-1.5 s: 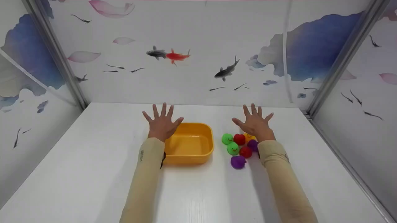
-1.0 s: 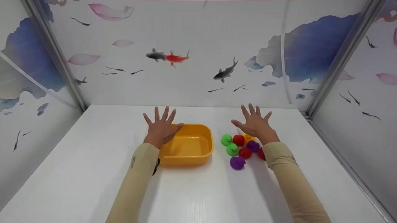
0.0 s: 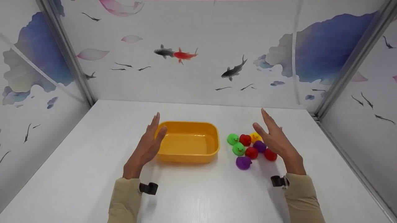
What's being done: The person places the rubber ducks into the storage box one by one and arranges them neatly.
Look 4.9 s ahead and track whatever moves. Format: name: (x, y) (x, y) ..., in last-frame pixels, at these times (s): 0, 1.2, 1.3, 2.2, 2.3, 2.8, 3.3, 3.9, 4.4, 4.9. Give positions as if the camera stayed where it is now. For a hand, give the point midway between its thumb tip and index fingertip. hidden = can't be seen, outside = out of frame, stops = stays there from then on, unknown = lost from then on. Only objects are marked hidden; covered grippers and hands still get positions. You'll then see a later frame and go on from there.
red rubber duck: (270, 154) (270, 154) (270, 154) (272, 149) (271, 146) (263, 135) (251, 133) (229, 125) (210, 125) (192, 125)
left hand: (165, 121) (157, 134) (157, 135) stops
right hand: (260, 118) (274, 147) (273, 148) (272, 146) (272, 143) (265, 132) (254, 130) (231, 122) (210, 124) (194, 123)

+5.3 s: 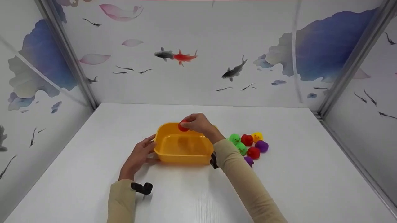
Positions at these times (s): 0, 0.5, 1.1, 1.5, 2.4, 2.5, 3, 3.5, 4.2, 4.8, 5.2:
red rubber duck: (184, 126) (174, 133) (171, 140) stops
right hand: (185, 124) (177, 131) (174, 137) (175, 135) (198, 127) (204, 126) (235, 117) (259, 119) (260, 132) (260, 133) (259, 129)

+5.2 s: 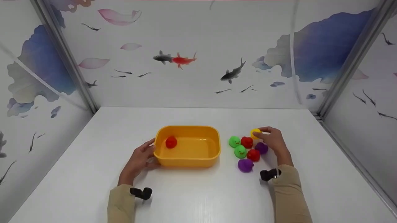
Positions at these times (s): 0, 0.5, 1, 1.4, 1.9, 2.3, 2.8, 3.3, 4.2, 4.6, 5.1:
yellow rubber duck: (256, 134) (251, 127) (237, 126) (225, 129) (207, 131) (197, 131) (188, 132) (183, 138) (183, 141) stops
right hand: (258, 131) (254, 125) (240, 124) (228, 127) (211, 129) (200, 130) (191, 132) (187, 137) (190, 134) (201, 130) (226, 126)

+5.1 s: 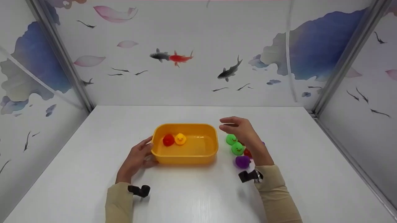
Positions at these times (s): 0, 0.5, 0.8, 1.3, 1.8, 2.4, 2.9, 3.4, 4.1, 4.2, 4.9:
purple rubber duck: (263, 144) (263, 144) (263, 144) (263, 144) (258, 146) (258, 143) (256, 135) (248, 130) (231, 131) (230, 131) (209, 128)
right hand: (223, 124) (247, 122) (255, 127) (259, 136) (258, 140) (258, 141) (257, 133) (252, 127) (235, 128) (233, 129) (211, 126)

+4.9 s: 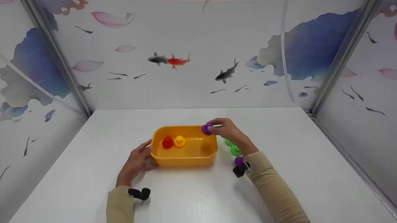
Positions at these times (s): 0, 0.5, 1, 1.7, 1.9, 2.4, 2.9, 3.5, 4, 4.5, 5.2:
purple rubber duck: (207, 129) (199, 128) (192, 134) (190, 140) stops
right hand: (210, 127) (201, 127) (194, 133) (193, 138) (193, 138) (203, 134) (224, 127) (235, 130) (236, 134) stops

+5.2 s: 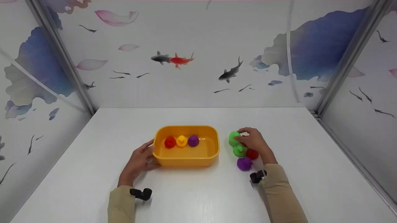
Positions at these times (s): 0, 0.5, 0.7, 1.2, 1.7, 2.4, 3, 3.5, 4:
green rubber duck: (234, 138) (229, 130) (227, 131) (218, 131) (209, 134) (204, 139) stops
right hand: (238, 135) (233, 130) (230, 131) (221, 130) (211, 132) (206, 136) (207, 138) (215, 134) (235, 129)

